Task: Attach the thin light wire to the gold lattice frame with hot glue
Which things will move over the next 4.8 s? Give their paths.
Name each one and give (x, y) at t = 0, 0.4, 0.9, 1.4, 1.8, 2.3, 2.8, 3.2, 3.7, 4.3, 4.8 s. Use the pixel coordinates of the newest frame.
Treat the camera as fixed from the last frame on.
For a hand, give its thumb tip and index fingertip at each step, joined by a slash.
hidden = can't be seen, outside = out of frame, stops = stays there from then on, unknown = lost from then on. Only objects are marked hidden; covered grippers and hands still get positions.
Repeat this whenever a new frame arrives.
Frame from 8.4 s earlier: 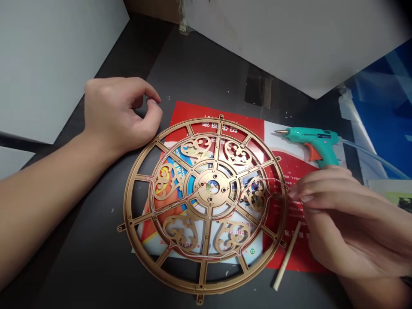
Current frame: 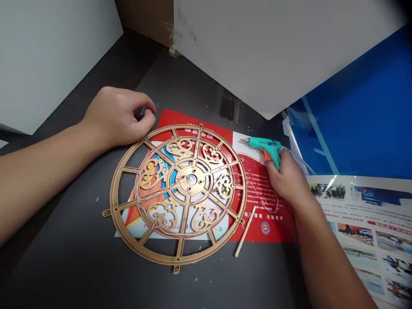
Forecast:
teal hot glue gun: (267, 149) (289, 154) (277, 157) (272, 159) (264, 161) (263, 161) stops
thin light wire: (238, 174) (238, 174) (238, 174) (238, 174) (218, 182) stops
left hand: (154, 112)/(153, 114) (155, 112)/(153, 115) (152, 116)/(149, 118) (155, 122)/(154, 124) (188, 221)/(200, 212) (184, 226)/(199, 212) (184, 221)/(197, 213) (186, 220)/(198, 212) (192, 221)/(202, 207) (192, 220)/(204, 204) (192, 219)/(205, 202)
right hand: (267, 161)/(270, 158) (278, 168)/(276, 165) (260, 168)/(273, 170) (254, 168)/(271, 173) (248, 172)/(264, 176) stops

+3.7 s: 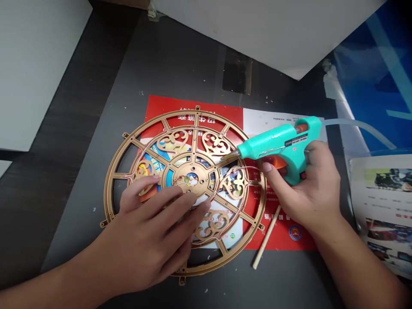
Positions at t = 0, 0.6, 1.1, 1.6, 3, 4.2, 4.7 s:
teal hot glue gun: (284, 144) (283, 145) (283, 145) (282, 144) (281, 144) (288, 158) (283, 184)
left hand: (193, 228)/(206, 210) (194, 228)/(208, 206) (194, 227)/(209, 204) (194, 229)/(210, 208) (195, 229)/(217, 204) (176, 225)/(192, 217) (177, 222)/(187, 219)
right hand: (263, 163)/(294, 167) (263, 163)/(292, 165) (262, 164)/(291, 165) (262, 164)/(291, 164) (262, 164)/(287, 163) (268, 171)/(295, 182) (264, 186)/(289, 204)

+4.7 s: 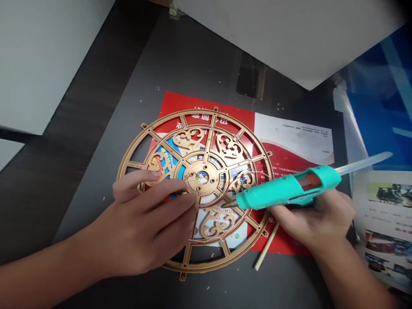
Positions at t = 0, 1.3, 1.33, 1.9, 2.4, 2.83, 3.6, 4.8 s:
teal hot glue gun: (291, 189) (293, 175) (293, 175) (292, 176) (287, 185) (293, 186) (292, 183) (273, 194)
left hand: (185, 217)/(194, 215) (196, 220)/(207, 215) (197, 218)/(208, 215) (200, 220)/(209, 210) (195, 224)/(207, 214) (191, 226)/(206, 213) (190, 227)/(207, 213) (189, 227)/(204, 216)
right hand: (272, 190)/(296, 208) (276, 181)/(298, 198) (276, 181)/(299, 199) (278, 181)/(300, 197) (276, 184)/(300, 206) (278, 183)/(306, 210) (278, 183)/(304, 210) (264, 189)/(271, 199)

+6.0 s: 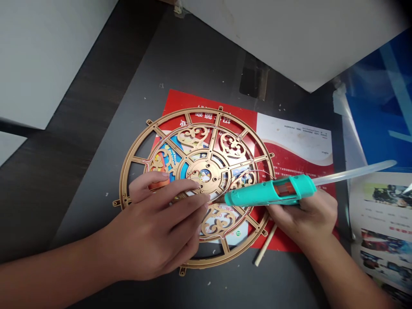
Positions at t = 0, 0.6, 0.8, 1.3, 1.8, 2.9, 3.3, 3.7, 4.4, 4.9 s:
teal hot glue gun: (272, 192) (272, 192) (273, 192) (274, 192) (274, 191) (276, 191) (283, 191) (291, 183) (337, 137) (309, 133)
right hand: (271, 186)/(278, 204) (276, 189)/(279, 206) (276, 188)/(280, 206) (276, 187)/(286, 209) (277, 186)/(284, 210) (276, 188)/(281, 204) (271, 186)/(294, 210) (268, 183)/(292, 204) (305, 166)/(338, 149) (301, 152)/(317, 142)

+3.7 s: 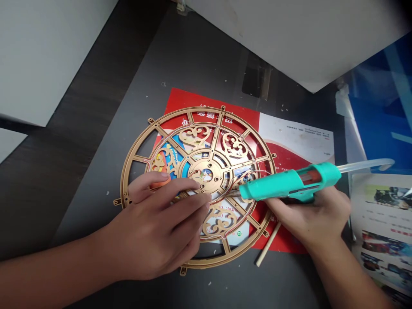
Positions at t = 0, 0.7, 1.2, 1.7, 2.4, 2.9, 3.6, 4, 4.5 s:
teal hot glue gun: (293, 184) (340, 138) (311, 134) (306, 137) stops
wooden stick: (270, 239) (270, 239) (270, 239) (270, 239) (303, 259) (275, 228) (269, 232) (264, 228) (263, 232)
left hand: (194, 222)/(207, 211) (196, 221)/(205, 213) (196, 220)/(206, 212) (195, 221)/(207, 214) (188, 228)/(202, 218) (195, 227)/(207, 214) (197, 223)/(210, 209) (195, 225)/(209, 208) (201, 222)/(210, 208)
right hand: (270, 183)/(294, 204) (307, 166)/(340, 150) (303, 153)/(318, 143) (288, 232)/(282, 237) (284, 261)/(280, 253) (251, 220)/(240, 219) (249, 225)/(236, 225) (246, 220)/(233, 220) (246, 223)/(233, 223)

